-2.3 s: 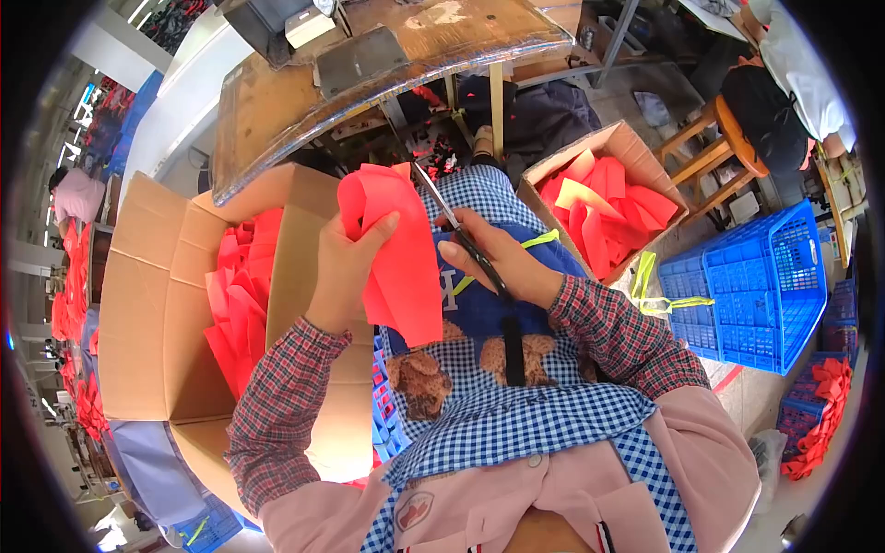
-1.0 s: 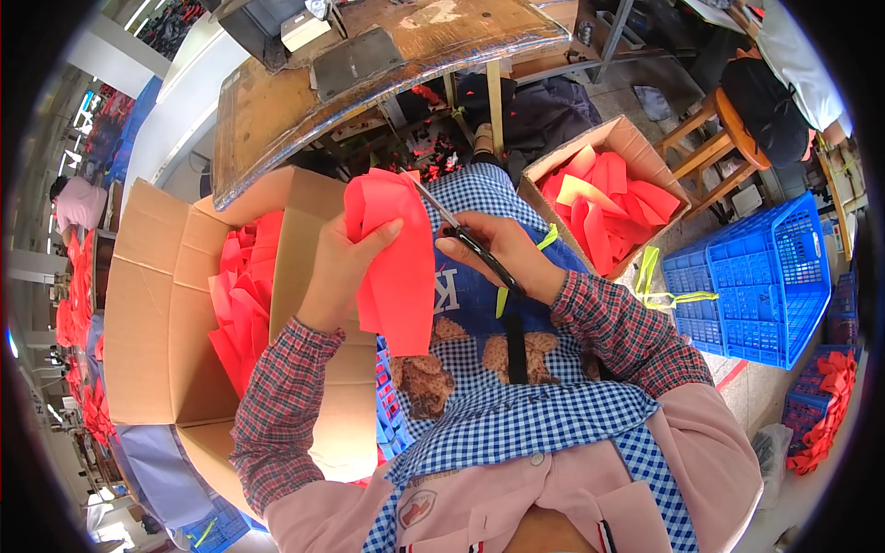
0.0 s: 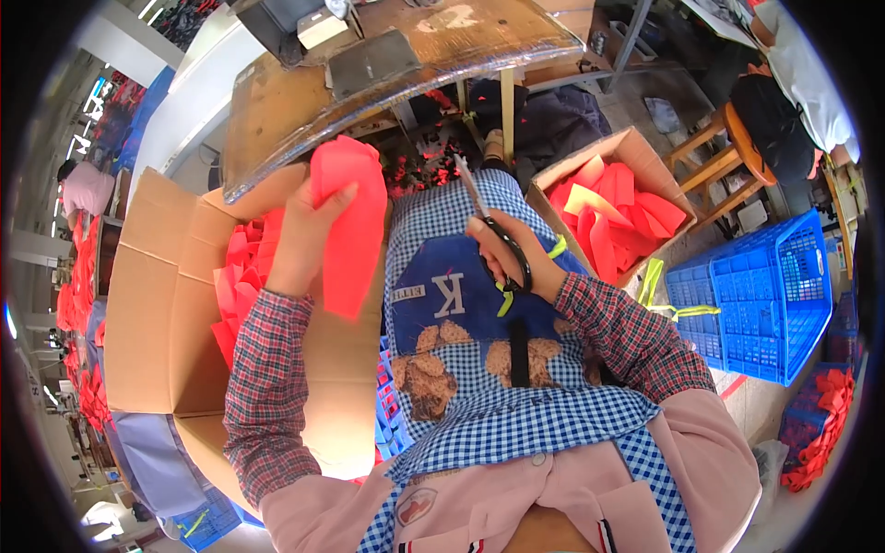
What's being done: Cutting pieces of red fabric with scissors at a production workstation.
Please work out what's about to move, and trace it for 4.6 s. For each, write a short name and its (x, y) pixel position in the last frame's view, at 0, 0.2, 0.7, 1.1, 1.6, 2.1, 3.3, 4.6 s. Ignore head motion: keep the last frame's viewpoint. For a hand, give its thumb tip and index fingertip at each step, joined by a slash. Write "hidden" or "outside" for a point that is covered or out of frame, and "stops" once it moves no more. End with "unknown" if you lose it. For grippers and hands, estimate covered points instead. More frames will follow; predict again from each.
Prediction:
red fabric piece: (350, 221) (290, 152) (298, 74) (306, 66) (303, 65) (305, 65) (312, 122) hidden
left hand: (355, 186)/(359, 174) (292, 114)/(297, 103) (312, 44)/(316, 35) (316, 38)/(322, 30) (315, 37)/(319, 28) (314, 34)/(319, 25) (324, 87)/(334, 69) (241, 353)/(229, 341)
right hand: (473, 229)/(473, 243) (493, 201)/(481, 222) (489, 216)/(481, 231) (487, 217)/(480, 232) (484, 218)/(478, 233) (484, 220)/(478, 234) (482, 224)/(480, 231) (487, 225)/(480, 224)

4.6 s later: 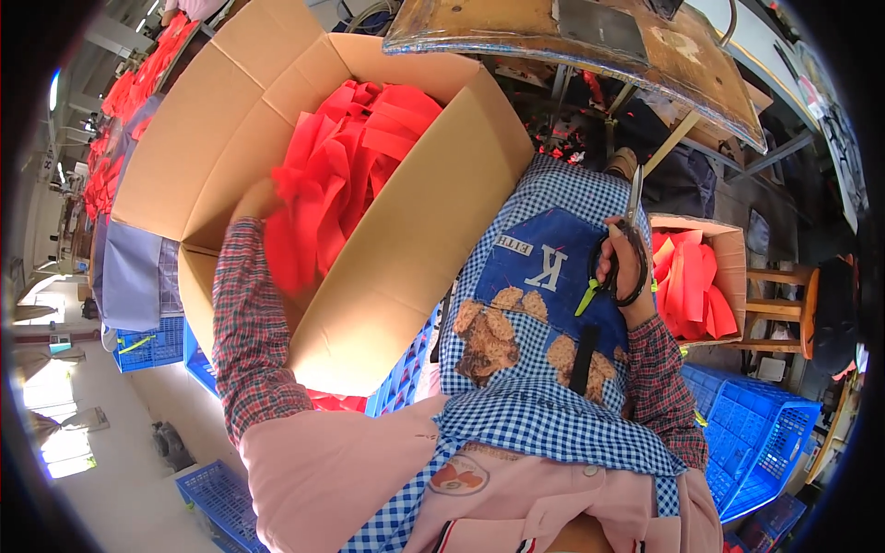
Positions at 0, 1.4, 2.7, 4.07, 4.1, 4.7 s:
black-handled scissors: (626, 235) (655, 213) (607, 230) (630, 232) stops
red fabric piece: (288, 232) (564, 234) hidden (522, 100) (520, 79) outside
left hand: (282, 207)/(275, 190) (594, 228)/(587, 214) unknown
right hand: (614, 230)/(605, 224) (629, 210)/(634, 188) (587, 229)/(588, 222) (625, 219)/(605, 228) (626, 219)/(606, 229) (619, 223)/(600, 229)

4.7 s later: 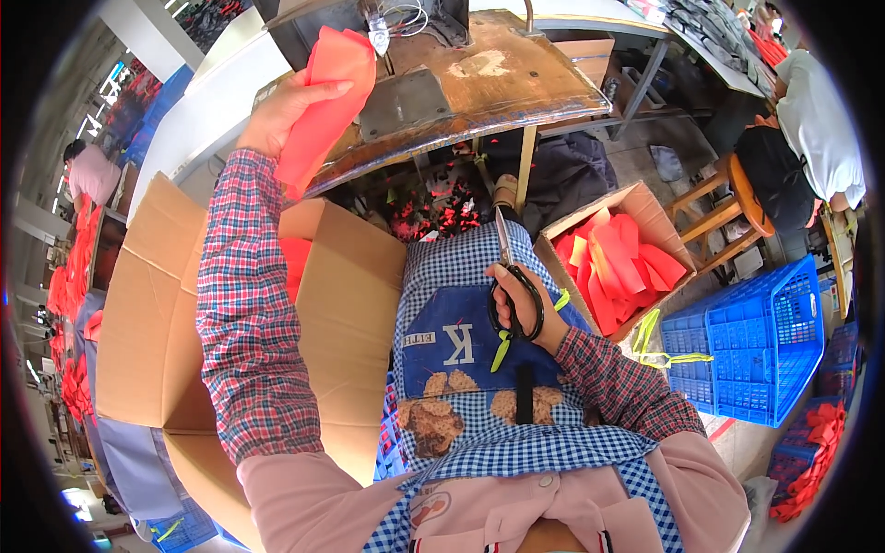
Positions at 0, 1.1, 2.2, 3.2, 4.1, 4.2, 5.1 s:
black-handled scissors: (510, 271) (503, 269) (529, 270) stops
red fabric piece: (326, 108) (330, 141) (474, 287) (478, 288) stops
left hand: (347, 83)/(347, 70) (355, 121)/(355, 100) (411, 459)/(400, 432) (407, 398)/(411, 388) (419, 411)/(423, 393) (417, 400)/(425, 383) (403, 386)/(415, 379)
right hand: (498, 269)/(488, 281) (489, 272)/(488, 280) (505, 279)/(496, 260) stops

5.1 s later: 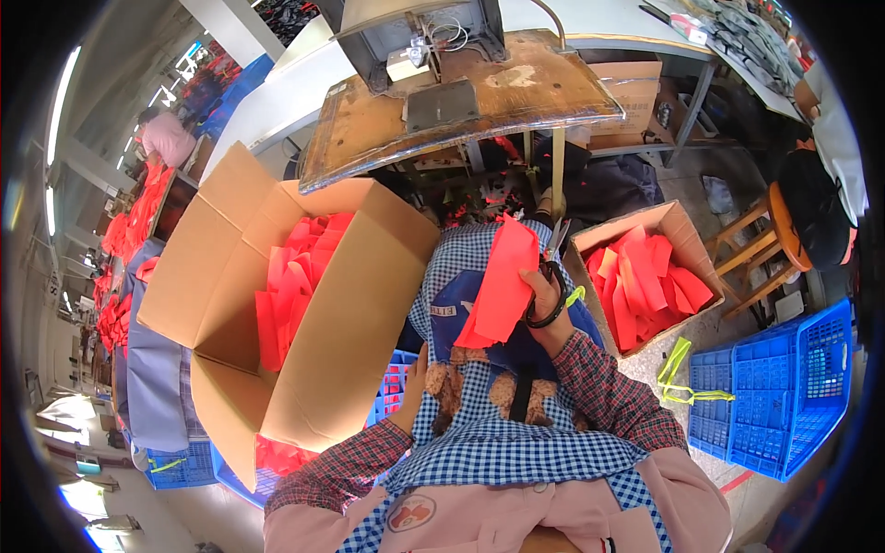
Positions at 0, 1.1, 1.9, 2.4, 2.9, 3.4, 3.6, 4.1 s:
black-handled scissors: (548, 272) (673, 270) (658, 261) (625, 246) (525, 251) (488, 255) (502, 250) (519, 240)
red fabric piece: (502, 283) (633, 257) hidden hidden hidden hidden hidden hidden
red fabric piece: hidden hidden (272, 336) (242, 250) (493, 306) (467, 291) (459, 290) (456, 293)
left hand: (423, 365)/(436, 363) (389, 314)/(386, 294) (265, 330)/(258, 326) (234, 262)/(231, 261) (463, 325)/(487, 318) (471, 268)/(477, 254) (450, 258)/(462, 253) (457, 264)/(468, 258)
right hand: (527, 269)/(522, 256) (660, 263)/(679, 263) (647, 254)/(654, 245) (607, 246)/(614, 226) (505, 264)/(502, 241) (472, 275)/(480, 243) (476, 273)/(481, 240) (500, 242)/(499, 230)

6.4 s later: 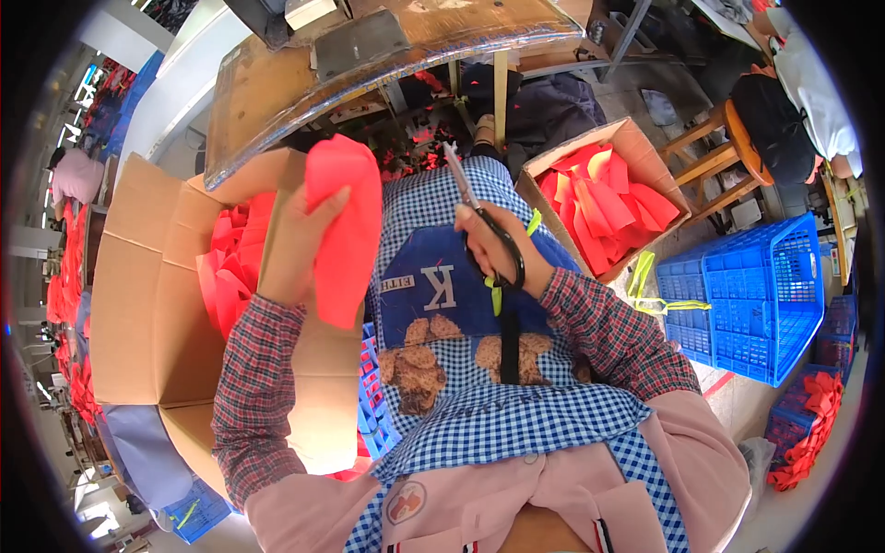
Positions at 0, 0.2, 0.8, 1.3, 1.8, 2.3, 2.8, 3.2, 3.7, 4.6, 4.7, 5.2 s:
black-handled scissors: (478, 214) (485, 207) (479, 212) (476, 214) (479, 212) (482, 216) (463, 216) (485, 210) (553, 183) (494, 165) (480, 164) (454, 169)
red fabric piece: (344, 225) (281, 145) (280, 61) (280, 61) (378, 109) (536, 155) hidden hidden hidden hidden hidden hidden
red fabric piece: hidden hidden hidden hidden hidden hidden (203, 312) (163, 202) (367, 230) (433, 260) (421, 261) (381, 242)
left hand: (344, 192)/(350, 177) (277, 104)/(285, 92) (290, 22)/(295, 18) (293, 25)/(297, 20) (390, 71)/(403, 62) (209, 163)/(216, 145) (189, 316)/(183, 313) (149, 234)/(160, 226) (332, 252)/(345, 245) (387, 270)/(407, 269) (393, 266)/(411, 264) (393, 237)/(394, 223)
right hand: (454, 215)/(457, 234) (468, 202)/(464, 223) (461, 215)/(461, 223) (461, 217)/(458, 224) (461, 214)/(460, 223) (465, 220)/(463, 220) (444, 225)/(443, 227) (464, 215)/(468, 224) (542, 192)/(539, 184) (471, 188)/(455, 168) (452, 185)/(443, 161) (425, 174)/(421, 165)

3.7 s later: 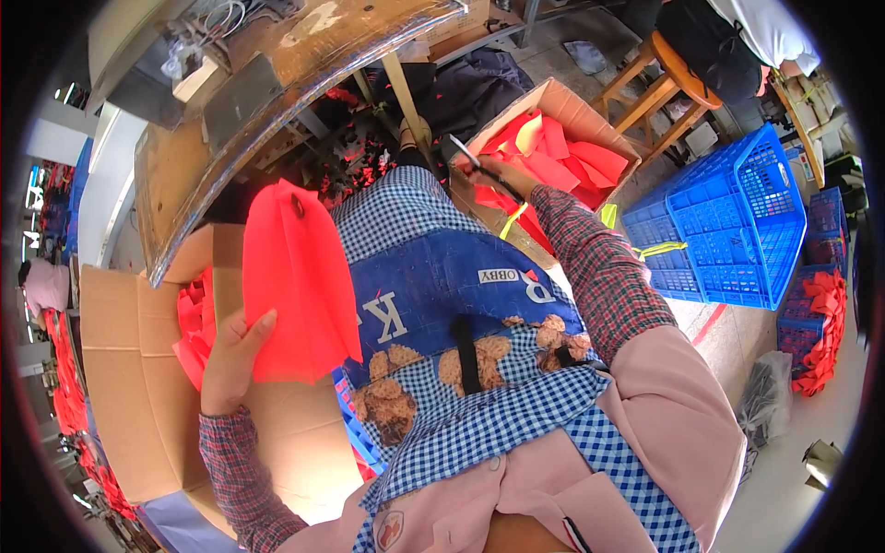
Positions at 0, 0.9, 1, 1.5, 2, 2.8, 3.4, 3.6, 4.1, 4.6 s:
black-handled scissors: (480, 167) (393, 181) (378, 186) (354, 200) (348, 246) (355, 245) (363, 249) (367, 226) (339, 208) (384, 219)
red fabric piece: (296, 283) (363, 295) (352, 300) (308, 294) (291, 288) (289, 291) (300, 296) (305, 300) (281, 283) (165, 170)
left hand: (269, 316)/(282, 303) (324, 318)/(345, 308) (326, 313)/(347, 302) (313, 290)/(314, 271) (288, 280)/(285, 259) (290, 283)/(288, 261) (304, 293)/(303, 270) (310, 293)/(310, 272) (285, 273)/(281, 247) (158, 148)/(156, 130)
right hand: (471, 180)/(466, 172) (374, 215)/(357, 196) (355, 217)/(343, 193) (326, 216)/(324, 204) (326, 271)/(335, 247) (333, 266)/(341, 258) (340, 265)/(354, 268) (347, 251)/(358, 256) (305, 236)/(311, 208) (362, 235)/(361, 224)

